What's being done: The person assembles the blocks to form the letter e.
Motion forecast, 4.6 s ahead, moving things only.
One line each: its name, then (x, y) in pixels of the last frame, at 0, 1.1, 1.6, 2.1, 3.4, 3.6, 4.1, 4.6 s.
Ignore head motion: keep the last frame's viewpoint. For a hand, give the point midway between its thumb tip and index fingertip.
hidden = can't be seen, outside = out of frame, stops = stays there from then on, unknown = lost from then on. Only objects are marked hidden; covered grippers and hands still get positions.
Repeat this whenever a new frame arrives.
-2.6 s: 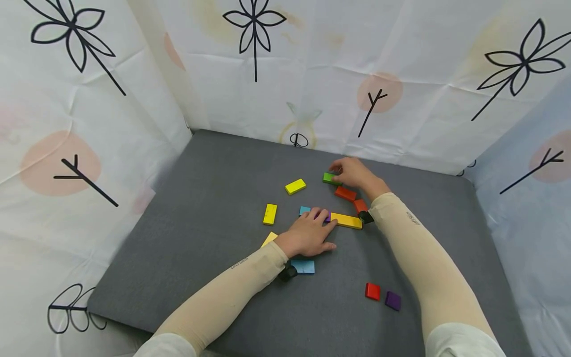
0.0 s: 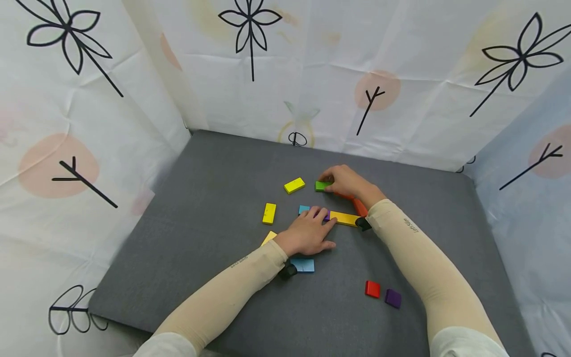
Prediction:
right hand: (320, 185) (319, 186) (321, 184) (342, 182) (328, 224) stops

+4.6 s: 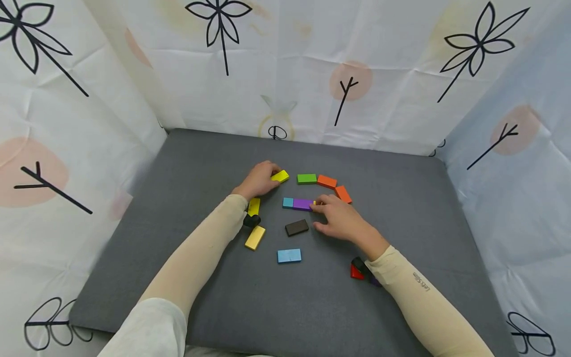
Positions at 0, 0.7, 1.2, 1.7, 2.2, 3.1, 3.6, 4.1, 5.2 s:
bright yellow rectangular block: (254, 206) (254, 206) (254, 206) (254, 206) (254, 206) (254, 206) (254, 206) (254, 208) (272, 199)
left hand: (278, 177) (286, 182) (287, 183) (287, 184) (288, 184) (262, 180) (251, 203) (253, 209) (270, 200)

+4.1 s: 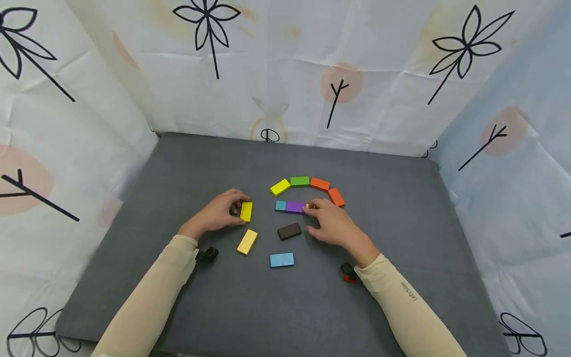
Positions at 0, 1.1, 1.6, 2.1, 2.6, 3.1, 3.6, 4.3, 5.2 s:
bright yellow rectangular block: (246, 211) (264, 203) (269, 204) stops
left hand: (245, 212) (263, 203) (267, 204) (270, 205) (270, 206) (269, 205) (262, 206) (246, 236) (247, 245)

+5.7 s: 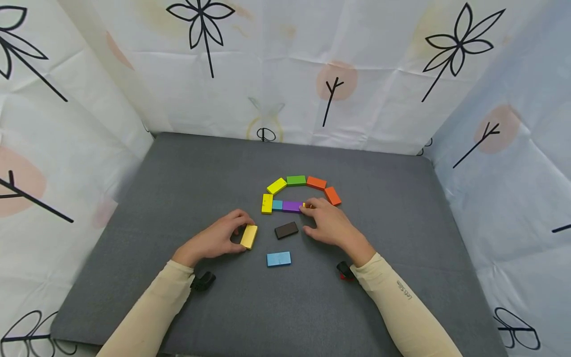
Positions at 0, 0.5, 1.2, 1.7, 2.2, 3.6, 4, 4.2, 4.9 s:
pale yellow rectangular block: (249, 236) (258, 227) (264, 222) stops
left hand: (248, 239) (258, 230) (263, 225) (264, 224) (264, 225) (256, 233) (258, 236) stops
right hand: (300, 218) (300, 218) (300, 218) (300, 218) (300, 218) (295, 223) (289, 230) (286, 233) (284, 232)

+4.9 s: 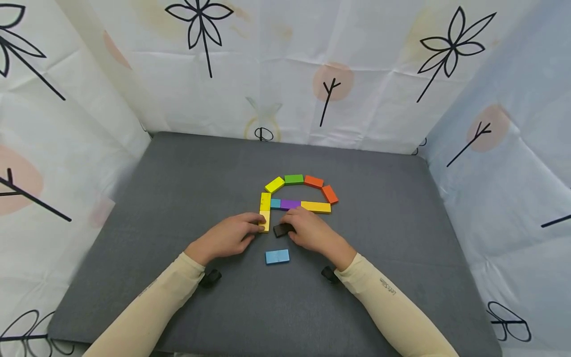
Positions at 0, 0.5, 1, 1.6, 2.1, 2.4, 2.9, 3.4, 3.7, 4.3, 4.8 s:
dark brown rectangular block: (285, 229) (281, 235) (277, 239) (272, 241) stops
left hand: (257, 236) (257, 235) (257, 236) (257, 236) (257, 237) (257, 237) (257, 237) (257, 237) (259, 235) (260, 249) (261, 250)
right hand: (283, 231) (280, 240) (276, 244) (270, 248) (269, 248) (268, 248) (268, 248) (267, 247) (276, 245) (275, 265) (274, 266)

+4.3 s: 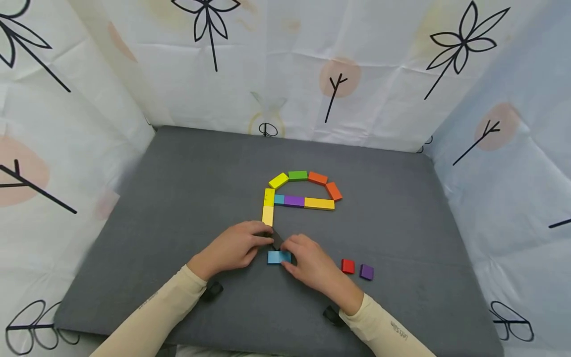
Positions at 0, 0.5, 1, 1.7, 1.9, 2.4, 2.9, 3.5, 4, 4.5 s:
light blue rectangular block: (279, 257) (279, 257) (281, 259) (295, 253) stops
left hand: (264, 245) (265, 246) (266, 246) (265, 246) (266, 246) (266, 246) (267, 246) (275, 248) (283, 263) (283, 266)
right hand: (279, 261) (278, 262) (279, 263) (292, 256) (294, 256) (294, 255) (294, 255) (314, 241) (345, 257) (344, 267)

